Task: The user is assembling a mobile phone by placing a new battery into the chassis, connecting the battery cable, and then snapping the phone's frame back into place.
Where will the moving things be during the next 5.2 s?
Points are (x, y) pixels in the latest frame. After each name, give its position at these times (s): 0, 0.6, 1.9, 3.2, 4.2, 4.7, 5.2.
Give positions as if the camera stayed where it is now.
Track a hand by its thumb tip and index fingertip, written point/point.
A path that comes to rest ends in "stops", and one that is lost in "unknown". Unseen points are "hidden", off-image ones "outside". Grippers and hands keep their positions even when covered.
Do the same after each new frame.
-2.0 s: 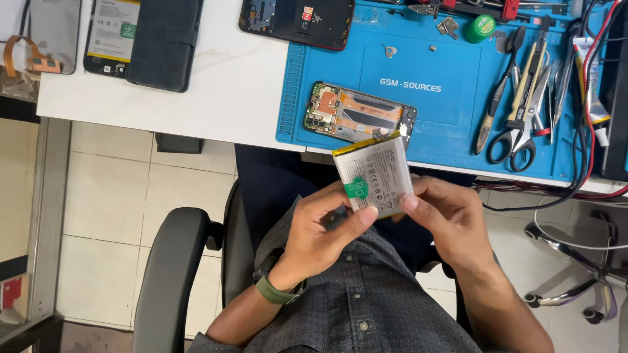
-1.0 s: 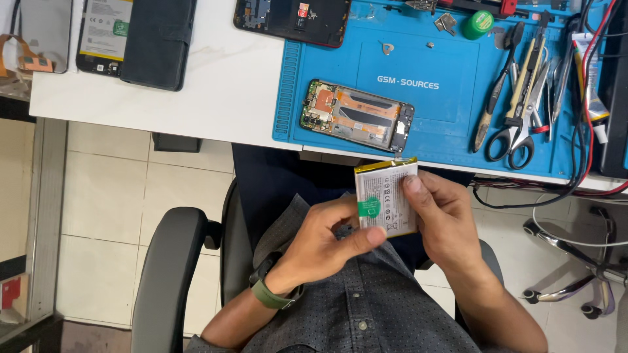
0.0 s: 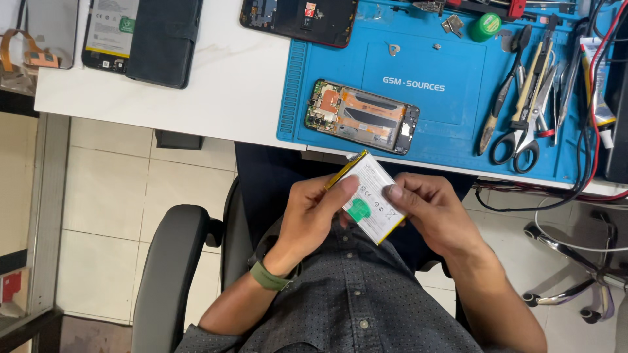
white vivo battery with green tab: (368, 197) (369, 165) (349, 185) (342, 193) (436, 122) (384, 127) (376, 121)
left hand: (358, 181)/(355, 211) (345, 184)/(375, 206) (362, 174)/(359, 167) (356, 177)/(349, 190) (364, 167)/(365, 146) (364, 172)/(366, 159) (358, 176)/(365, 169)
right hand: (390, 189)/(388, 209) (411, 173)/(398, 191) (383, 190)/(380, 210) (365, 195)/(363, 194) (433, 156)/(449, 125) (388, 154)/(387, 127) (377, 152)/(373, 127)

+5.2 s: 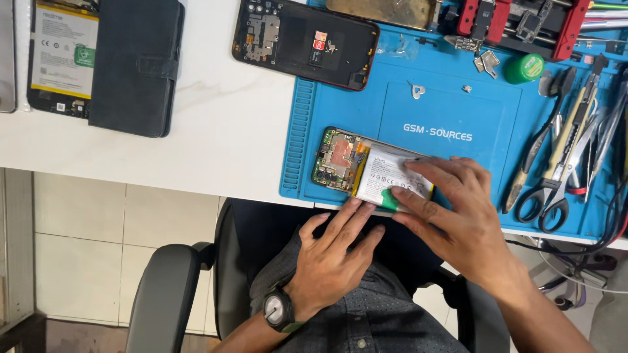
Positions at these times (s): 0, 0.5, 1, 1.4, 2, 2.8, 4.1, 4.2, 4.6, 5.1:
left hand: (372, 237)/(381, 230) (372, 236)/(382, 229) (372, 235)/(382, 229) (373, 236)/(382, 231) (372, 237)/(383, 230) (374, 236)/(382, 229) (379, 235)/(386, 230) (379, 235)/(385, 229) (388, 222)/(380, 186) (397, 214)/(386, 174)
right hand: (396, 215)/(394, 190) (382, 197)/(379, 188) (419, 212)/(429, 192) (413, 221)/(419, 203) (401, 151)/(412, 151) (445, 134)/(457, 145) (406, 229)/(403, 201) (409, 226)/(403, 201) (414, 208)/(403, 185) (416, 194)/(400, 179)

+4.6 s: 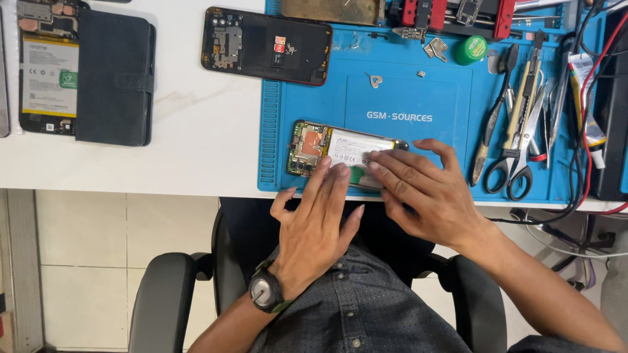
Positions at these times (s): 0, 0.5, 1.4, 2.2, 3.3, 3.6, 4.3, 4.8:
white vivo battery with green tab: (358, 158) (358, 158) (359, 168) (339, 293) (344, 320) (345, 315) (338, 305) (340, 293)
open phone chassis with exposed circuit board: (347, 155) (347, 155) (346, 166) (322, 291) (326, 325) (326, 320) (322, 309) (324, 287)
left hand: (362, 203)/(348, 169) (369, 194)/(350, 156) (334, 229)/(343, 208) (264, 320)/(338, 212) outside/(317, 233) outside/(337, 229) outside/(330, 221) (254, 310)/(343, 227)
right hand: (382, 186)/(368, 165) (382, 172)/(364, 159) (361, 208)/(361, 139) (348, 251)/(365, 261) (347, 276)/(363, 284) (332, 300)/(350, 307) (329, 293)/(347, 293) (408, 264)/(388, 257)

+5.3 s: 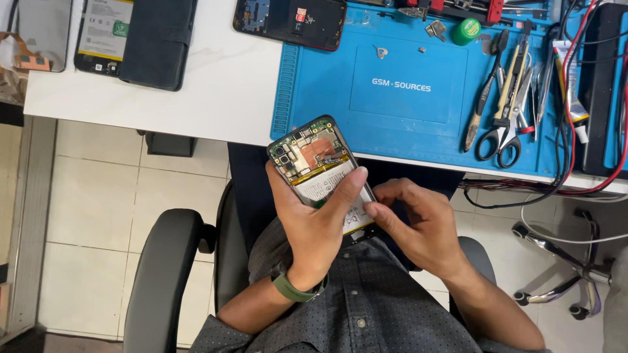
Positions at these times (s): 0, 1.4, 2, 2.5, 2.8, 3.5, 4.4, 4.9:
white vivo battery with green tab: (334, 198) (358, 199) (370, 186) (370, 188) (374, 184) (376, 182) (377, 181) (381, 191)
open phone chassis with exposed circuit board: (324, 180) (358, 185) (377, 168) (377, 171) (382, 167) (384, 161) (386, 161) (387, 171)
left hand: (360, 173)/(313, 151) (326, 165)/(349, 157) (381, 226)/(347, 152) (388, 226)/(349, 153) (388, 223)/(326, 153) (392, 226)/(346, 156) (379, 216)/(346, 156) (337, 193)/(368, 180)
right hand: (370, 208)/(373, 203) (382, 190)/(377, 175) (400, 183)/(402, 173) (400, 187)/(402, 176) (400, 186)/(408, 177) (401, 184)/(409, 175) (403, 179)/(407, 171) (404, 181)/(404, 165)

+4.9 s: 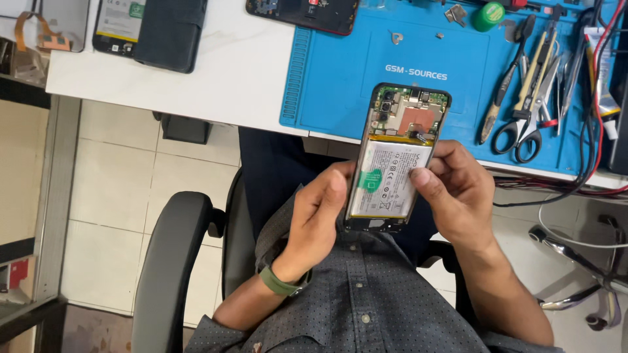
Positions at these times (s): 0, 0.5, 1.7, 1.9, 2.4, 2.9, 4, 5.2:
white vivo battery with green tab: (389, 178) (398, 184) (389, 193) (384, 208) (388, 216) (395, 224) hidden (378, 221)
open phone chassis with exposed circuit board: (396, 158) (404, 163) (393, 174) (386, 189) (394, 200) (403, 209) (405, 237) (382, 202)
left hand: (343, 176)/(376, 166) (379, 195)/(379, 178) (372, 216)/(373, 182) (342, 192)/(359, 174) (361, 195)/(368, 183) (368, 215)/(371, 199) (362, 236)/(380, 216) (370, 202)/(368, 166)
right hand: (414, 170)/(415, 154) (395, 176)/(419, 131) (433, 150)/(403, 142) (417, 163)/(404, 171) (425, 198)/(422, 198) (425, 225)/(429, 218) (432, 247)/(418, 223) (406, 185)/(395, 177)

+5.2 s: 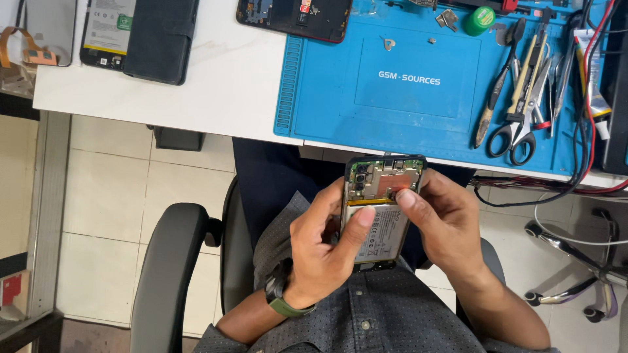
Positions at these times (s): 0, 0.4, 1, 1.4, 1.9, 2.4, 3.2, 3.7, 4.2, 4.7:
white vivo battery with green tab: (376, 231) (376, 235) (363, 232) (361, 235) (368, 240) (365, 260) (370, 270) (365, 281) stops
open phone chassis with exposed circuit board: (379, 213) (380, 216) (367, 214) (364, 217) (371, 222) (367, 242) (372, 254) (367, 266) stops
left hand: (367, 215)/(363, 177) (368, 217)/(365, 179) (368, 206)/(356, 189) (363, 206)/(357, 175) (372, 210)/(366, 184) (383, 225)/(356, 215) (373, 242)/(361, 226) (372, 254)/(360, 239) (375, 257)/(361, 239) (370, 261)/(357, 242)
right hand: (403, 194)/(391, 185) (401, 197)/(391, 189) (412, 182)/(414, 158) (388, 198)/(378, 193) (401, 206)/(394, 200) (401, 232)/(397, 226) (394, 235)/(388, 230) (391, 252)/(387, 247) (393, 264)/(383, 252) (385, 255)/(381, 246)

